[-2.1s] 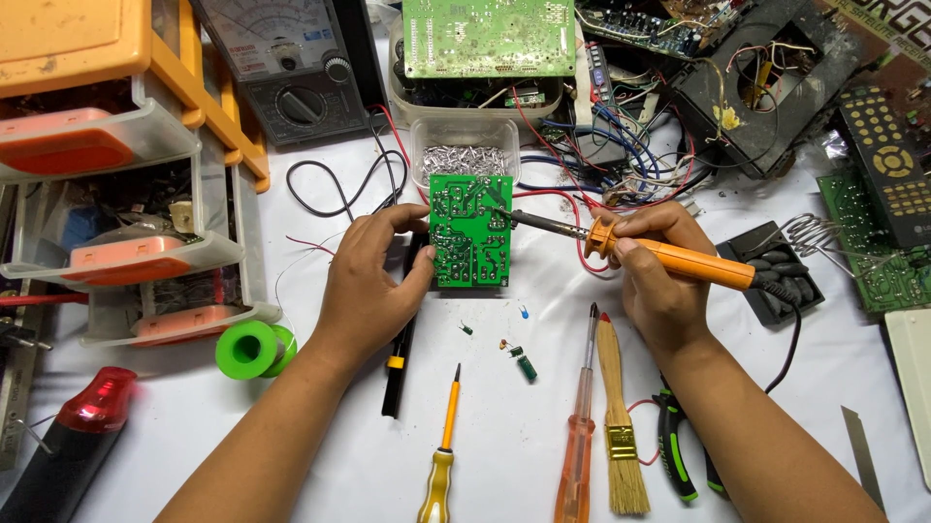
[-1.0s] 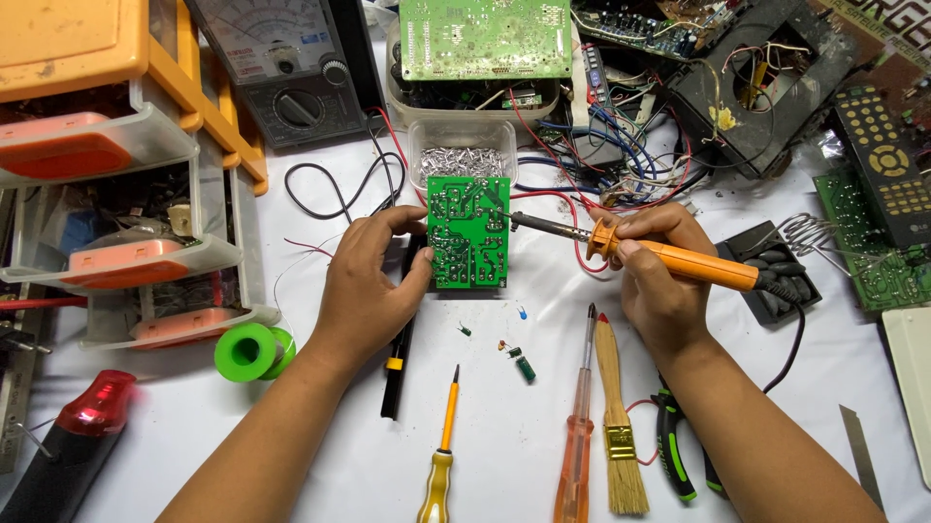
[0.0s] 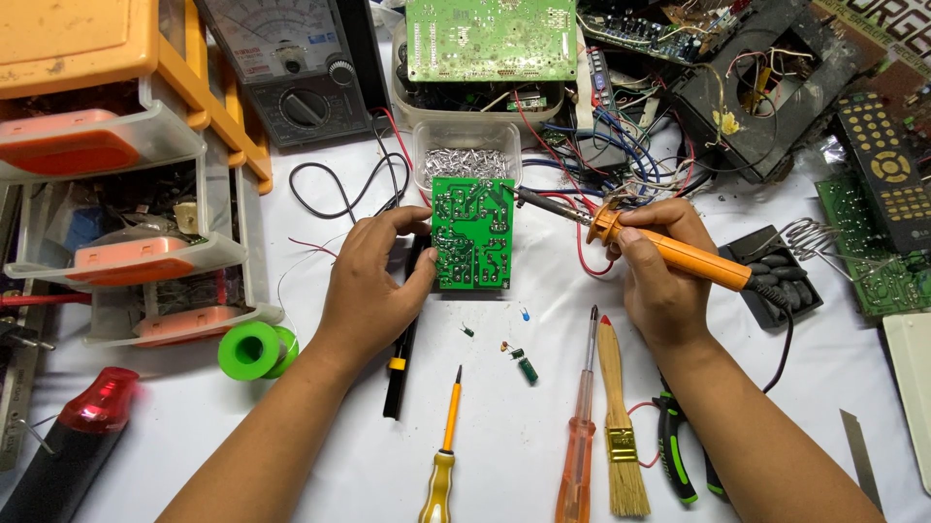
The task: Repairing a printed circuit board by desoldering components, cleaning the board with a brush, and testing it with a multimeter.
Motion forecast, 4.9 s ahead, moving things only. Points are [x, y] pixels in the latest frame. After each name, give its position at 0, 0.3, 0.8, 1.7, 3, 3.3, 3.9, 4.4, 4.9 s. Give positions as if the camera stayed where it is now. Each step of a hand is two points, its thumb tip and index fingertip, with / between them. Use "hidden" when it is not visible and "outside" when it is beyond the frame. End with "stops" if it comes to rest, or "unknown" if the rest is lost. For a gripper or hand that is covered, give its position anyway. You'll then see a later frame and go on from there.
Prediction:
black and yellow desoldering pump: [402, 340] [402, 340] [402, 340] [403, 324] [335, 231] [304, 149] [382, 78] [407, 85] [432, 103]
left hand: [427, 252]/[431, 212] [427, 252]/[431, 212] [428, 252]/[430, 211] [407, 370]/[384, 319] [344, 227]/[321, 174] [298, 158]/[241, 59] [414, 84]/outside [430, 106]/[397, 25] [456, 123]/[438, 51]

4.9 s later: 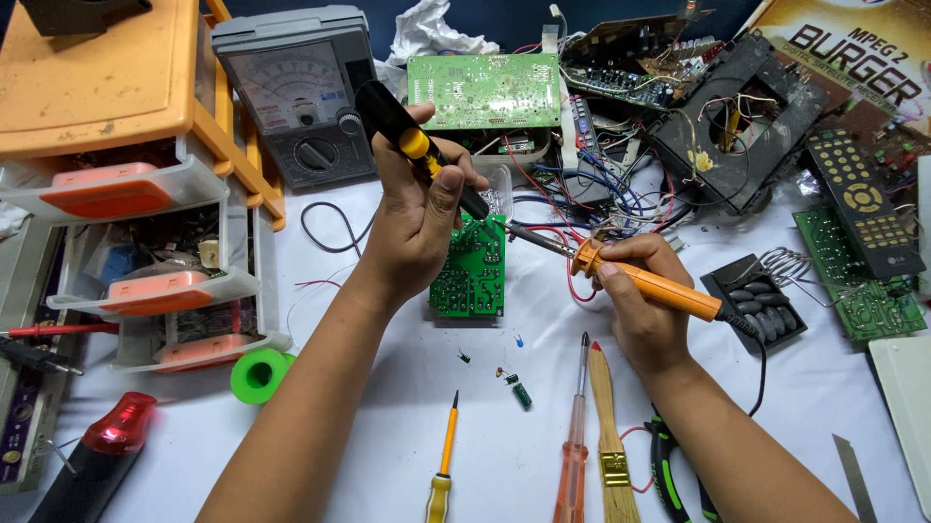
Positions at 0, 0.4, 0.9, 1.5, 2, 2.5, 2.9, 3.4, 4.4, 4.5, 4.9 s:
orange soldering iron: [623, 273] [623, 273] [623, 274] [632, 273] [641, 270] stops
black and yellow desoldering pump: [425, 155] [425, 156] [432, 161] [410, 155] [313, 121] [331, 144] [326, 138] [316, 126] [318, 142] [320, 141] [336, 129]
left hand: [447, 171]/[430, 112] [446, 170]/[436, 123] [455, 175]/[444, 128] [436, 167]/[418, 123] [313, 118]/[329, 96] [263, 121]/[340, 153] [307, 127]/[335, 139] [319, 119]/[318, 98] [302, 133]/[317, 131] [296, 130]/[320, 131] [362, 130]/[347, 85]
right hand: [611, 263]/[607, 257] [612, 262]/[608, 254] [611, 261]/[606, 254] [620, 258]/[615, 254] [630, 260]/[628, 252] stops

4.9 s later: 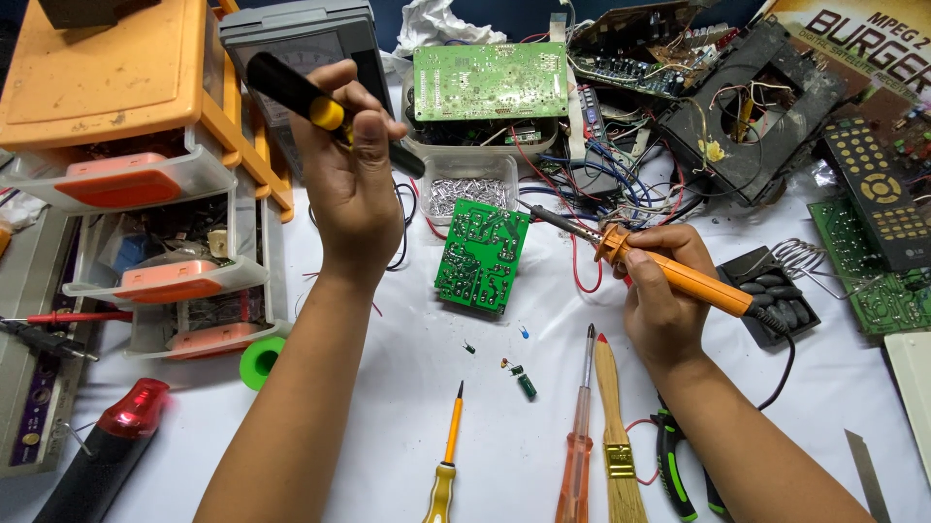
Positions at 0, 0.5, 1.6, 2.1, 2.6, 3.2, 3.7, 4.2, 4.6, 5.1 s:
black and yellow desoldering pump: [339, 119] [368, 82] [402, 100] [408, 94] [413, 97] [384, 90] [383, 73] [408, 62] [407, 62] [442, 65]
left hand: [365, 120]/[350, 74] [394, 86]/[374, 51] [377, 53]/[403, 67] [387, 60]/[410, 70] [386, 39]/[418, 86] [364, 66]/[380, 65] [352, 52]/[389, 37] [423, 64]/[423, 26] [427, 63]/[429, 36] [481, 82]/[462, 45]

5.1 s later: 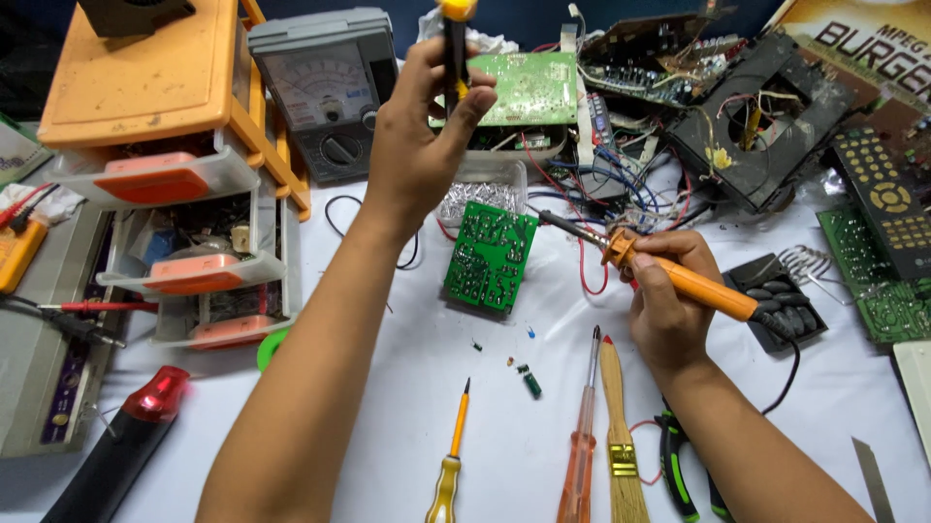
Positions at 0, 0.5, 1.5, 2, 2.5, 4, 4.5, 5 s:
orange soldering iron: [655, 269] [660, 275] [670, 294] [667, 292] [674, 286] [664, 274] [661, 266] [746, 270]
black and yellow desoldering pump: [455, 73] [347, 114] [366, 426] [379, 422] stops
left hand: [492, 89]/[475, 55] [395, 132]/[359, 96] [344, 461]/[372, 455] [410, 378]/[423, 344] [523, 294]/[498, 215] unknown
right hand: [646, 259]/[643, 249] [648, 258]/[645, 250] [648, 261]/[644, 256] [646, 259]/[641, 249] [649, 253]/[646, 245] [650, 244]/[646, 237] [649, 250]/[647, 244] [721, 241]/[720, 242]

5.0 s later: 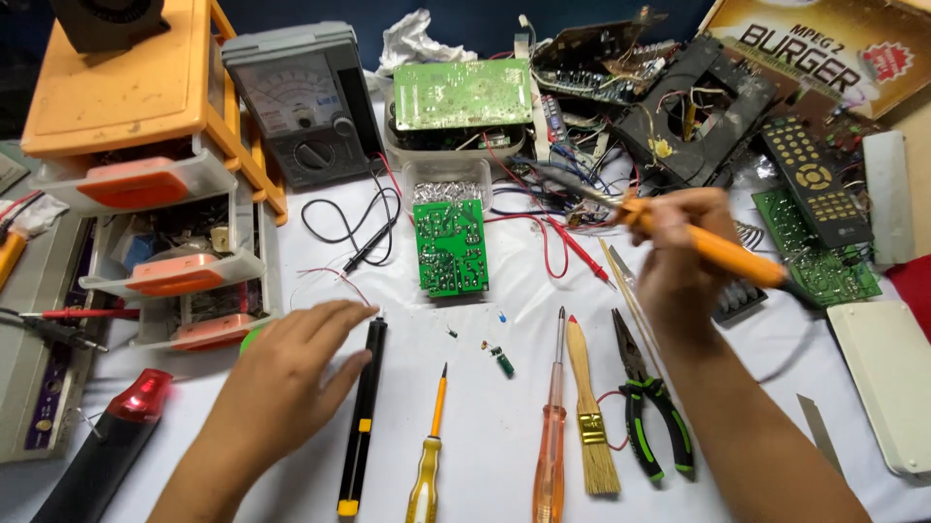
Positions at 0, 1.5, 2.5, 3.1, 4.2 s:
orange soldering iron: [672, 230] [870, 276] [846, 274] stops
wooden paintbrush: [589, 408] [589, 408] [589, 408] [594, 390] [481, 219]
left hand: [367, 358]/[374, 310] [382, 403]/[389, 366] [381, 399]/[388, 361] [388, 404]/[409, 360] [429, 267]/[408, 215]
right hand: [660, 215]/[661, 217] [875, 247]/[851, 260] [719, 404]/[748, 366] [584, 408]/[589, 352] [442, 225]/[442, 207]

